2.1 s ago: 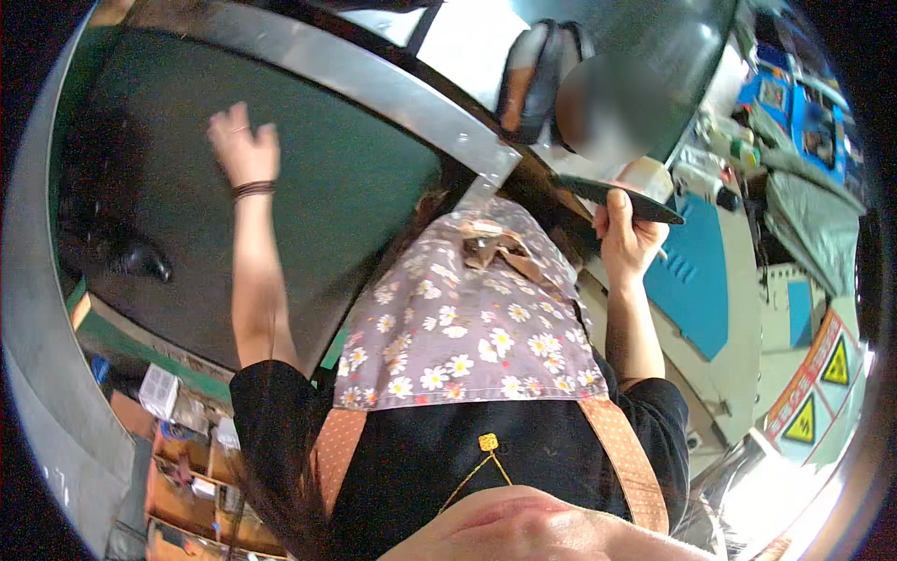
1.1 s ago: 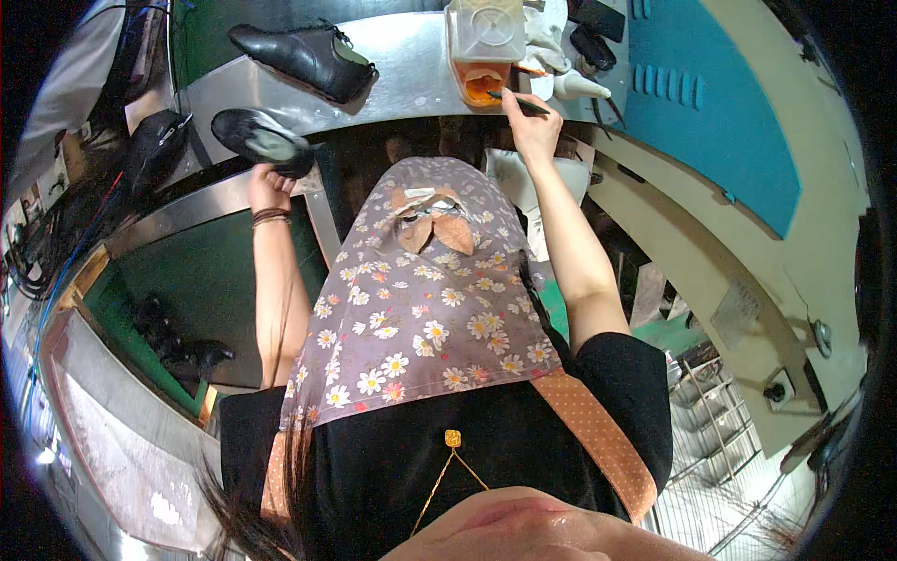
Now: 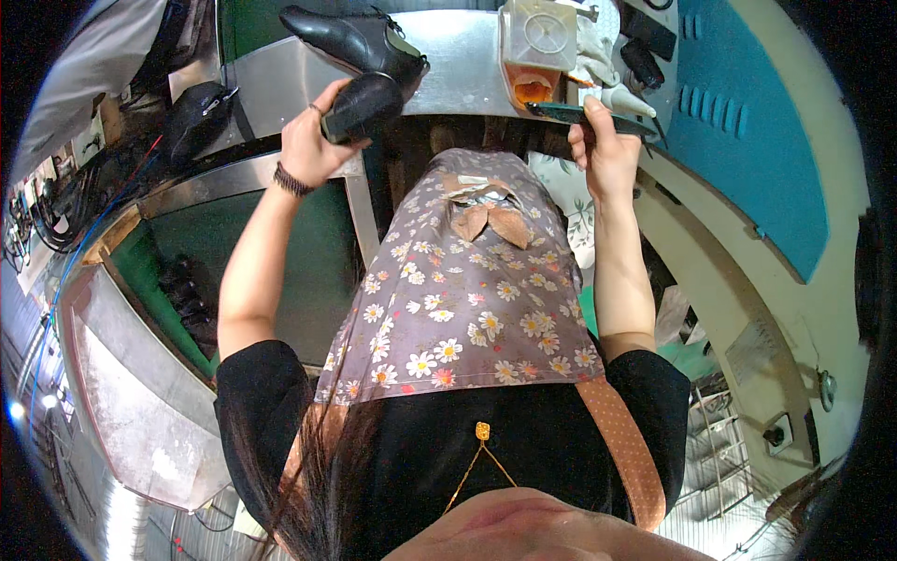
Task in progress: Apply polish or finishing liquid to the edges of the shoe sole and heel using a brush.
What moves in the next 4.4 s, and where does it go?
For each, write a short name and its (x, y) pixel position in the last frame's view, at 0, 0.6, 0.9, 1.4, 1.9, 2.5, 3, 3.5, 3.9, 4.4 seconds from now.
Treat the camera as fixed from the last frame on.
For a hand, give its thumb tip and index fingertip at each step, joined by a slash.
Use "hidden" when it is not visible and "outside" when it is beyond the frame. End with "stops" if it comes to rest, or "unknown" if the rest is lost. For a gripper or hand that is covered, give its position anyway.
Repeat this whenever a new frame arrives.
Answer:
teal-handled brush: (589, 119) (614, 250) (613, 262) (678, 289) (665, 278) (662, 301) (667, 244) (678, 277) (682, 303) (680, 278)
black leather lace-up shoe: (362, 108) (295, 472) (324, 555) (429, 551) (486, 540) (523, 481) (548, 453) (569, 437) (609, 452) (588, 415)
left hand: (360, 140)/(347, 84) (417, 241)/(406, 119) (415, 254)/(406, 121) (413, 267)/(414, 132) (417, 297)/(437, 150) (424, 301)/(443, 152) (440, 307)/(453, 152) (433, 296)/(431, 143) (442, 275)/(442, 158) (435, 294)/(451, 156)
right hand: (586, 101)/(577, 118) (622, 250)/(587, 224) (600, 265)/(590, 226) (630, 274)/(647, 257) (620, 279)/(625, 245) (609, 310)/(620, 264) (632, 221)/(638, 217) (656, 263)/(645, 254) (651, 319)/(651, 269) (631, 287)/(646, 265)

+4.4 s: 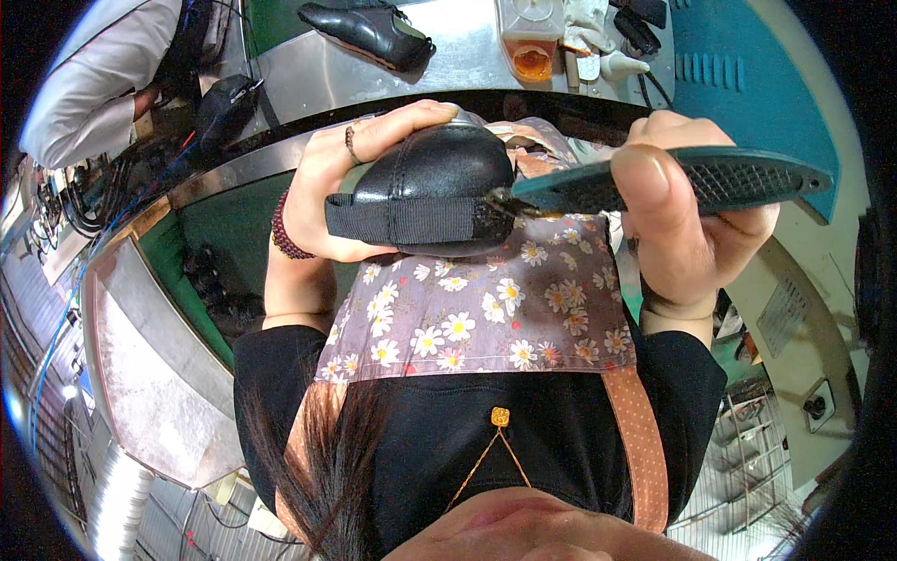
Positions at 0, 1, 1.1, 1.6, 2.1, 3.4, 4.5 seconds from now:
teal-handled brush: (659, 181) (595, 322) (638, 302) (616, 120) (588, 147) (495, 23) (443, 34)
black leather lace-up shoe: (428, 189) (430, 165) (427, 166) (450, 171) (462, 180) (259, 224) (287, 236)
left hand: (422, 238)/(438, 110) (437, 226)/(435, 105) (433, 232)/(437, 103) (428, 232)/(435, 89) (456, 264)/(451, 106) (358, 221)/(306, 172) (336, 196)/(322, 236)
right hand: (598, 190)/(618, 173) (537, 345)/(590, 277) (608, 363)/(631, 274) (604, 115)/(549, 79) (581, 110)/(526, 105) (464, 34)/(487, 41) (431, 51)/(452, 45)

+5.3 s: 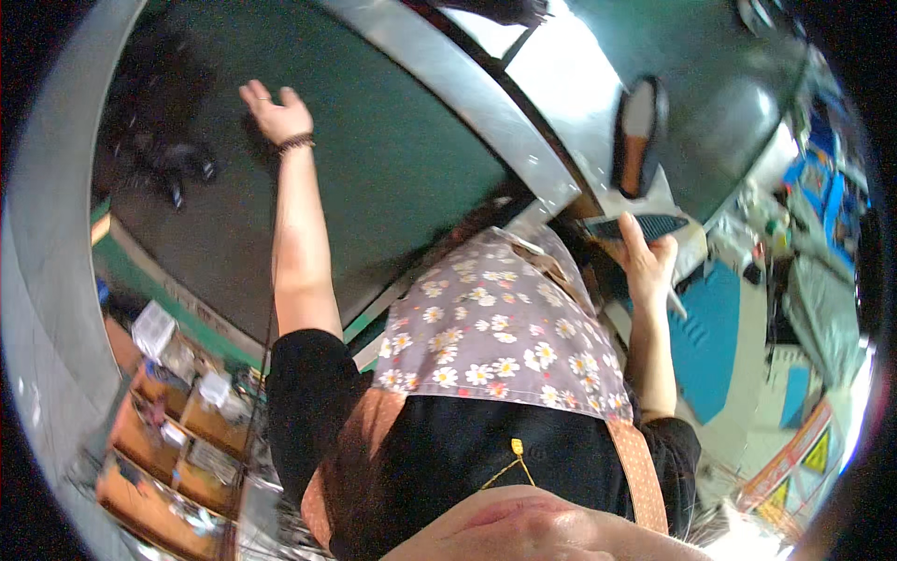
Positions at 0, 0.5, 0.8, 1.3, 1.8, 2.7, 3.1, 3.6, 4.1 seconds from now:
teal-handled brush: (634, 227) (634, 293) (619, 304) (593, 252) (594, 256) (686, 310) (686, 331) (680, 339) (706, 359)
black leather lace-up shoe: (639, 136) (593, 119) (549, 97) (490, 92) (478, 100) (610, 221) (621, 246) (613, 251) (612, 264)
left hand: (286, 88)/(252, 81) (597, 180)/(550, 138) (553, 140)/(514, 129) (501, 151)/(512, 174) (481, 127)/(513, 100) (577, 243)/(633, 192) (585, 269)/(639, 210) (584, 278)/(631, 210) (584, 299)/(631, 228)
right hand: (623, 213)/(621, 245) (626, 288)/(631, 277) (622, 290)/(610, 291) (591, 238)/(588, 245) (593, 239)/(587, 249) (701, 305)/(678, 300) (692, 323)/(682, 314) (670, 325)/(678, 323) (710, 348)/(694, 347)

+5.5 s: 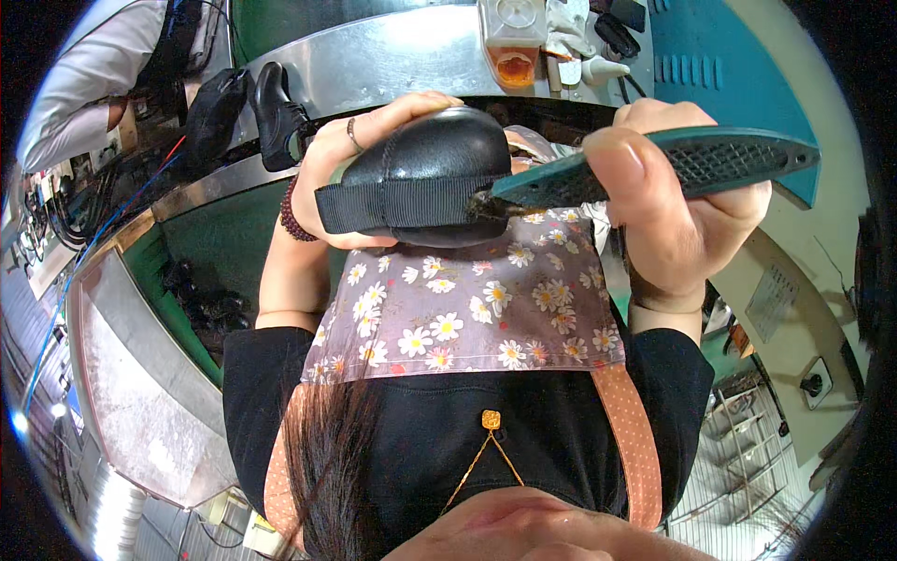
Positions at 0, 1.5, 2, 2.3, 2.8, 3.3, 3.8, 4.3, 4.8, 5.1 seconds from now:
teal-handled brush: (645, 165) (596, 314) (587, 340) (641, 300) (661, 219) (612, 239) (531, 172) (513, 50) (493, 41) (521, 58)
black leather lace-up shoe: (421, 177) (416, 172) (423, 176) (425, 179) (423, 194) (378, 200) (362, 227) (305, 237) (213, 255) (227, 272)
left hand: (405, 244)/(434, 99) (408, 242)/(417, 94) (411, 245)/(422, 98) (416, 250)/(427, 100) (411, 263)/(429, 109) (367, 224)/(392, 122) (384, 242)/(364, 139) (341, 250)/(286, 210) (212, 240)/(213, 264) (226, 244)/(211, 276)
right hand: (586, 170)/(599, 172) (536, 359)/(606, 271) (527, 375)/(583, 303) (580, 377)/(630, 239) (571, 280)/(618, 187) (611, 285)/(569, 190) (505, 190)/(506, 169) (484, 45)/(508, 58) (465, 39)/(493, 56) (495, 63)/(514, 76)

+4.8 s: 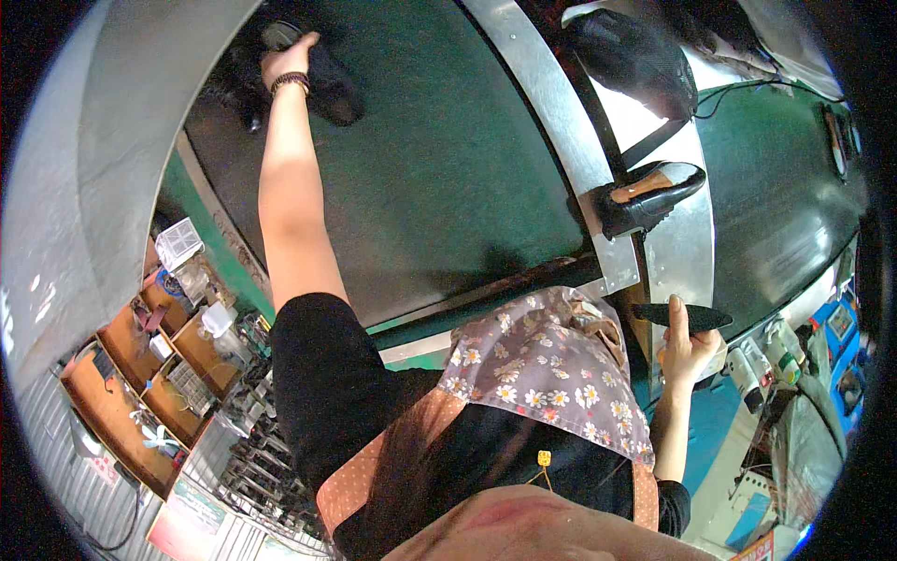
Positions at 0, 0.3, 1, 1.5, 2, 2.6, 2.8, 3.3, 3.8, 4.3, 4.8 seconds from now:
teal-handled brush: (681, 316) (676, 332) (665, 382) (632, 336) (631, 329) (671, 400) (675, 434) (670, 449) (671, 449) (680, 470) (684, 465)
black leather lace-up shoe: (292, 46) (271, 69) hidden hidden hidden hidden hidden hidden hidden hidden hidden
black leather lace-up shoe: (646, 198) (646, 198) (633, 154) (652, 255) (638, 234) (722, 406) (729, 457) (716, 482) (714, 484) (703, 475) (697, 464)
left hand: (312, 37)/(276, 51) (303, 50)/(254, 54) (564, 157)/(563, 107) (600, 209)/(589, 150) (581, 200)/(610, 205) (619, 297)/(670, 273) (630, 347)/(683, 315) (632, 379)/(687, 349) (629, 383)/(685, 343) (627, 412)/(679, 348) (631, 406)/(680, 359)
right hand: (678, 298)/(672, 314) (669, 317)/(666, 329) (663, 377)/(668, 369) (640, 327)/(633, 327) (638, 318)/(622, 327) (685, 400)/(667, 389) (686, 434)/(675, 418) (678, 448)/(670, 431) (669, 435)/(674, 436) (680, 462)/(676, 452) (679, 456)/(680, 450)

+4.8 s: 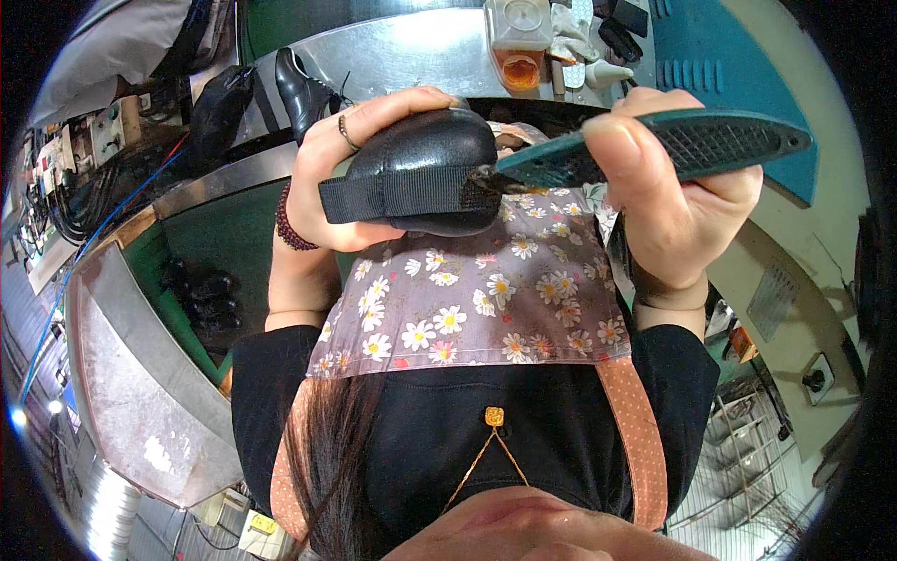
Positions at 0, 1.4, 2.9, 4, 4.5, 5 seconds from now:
teal-handled brush: (648, 149) (585, 320) (648, 220) (518, 124) (424, 86) (458, 87)
black leather lace-up shoe: (418, 173) (416, 167) (411, 188) (325, 234) (319, 247) (193, 230)
left hand: (414, 229)/(435, 96) (422, 217)/(431, 95) (406, 250)/(429, 112) (295, 313)/(346, 158) (345, 256)/(292, 207) (196, 214)/(180, 248)
right hand: (573, 163)/(590, 148) (521, 344)/(572, 275) (598, 309)/(609, 202) (478, 142)/(479, 127) (404, 108)/(406, 105) (440, 99)/(451, 100)

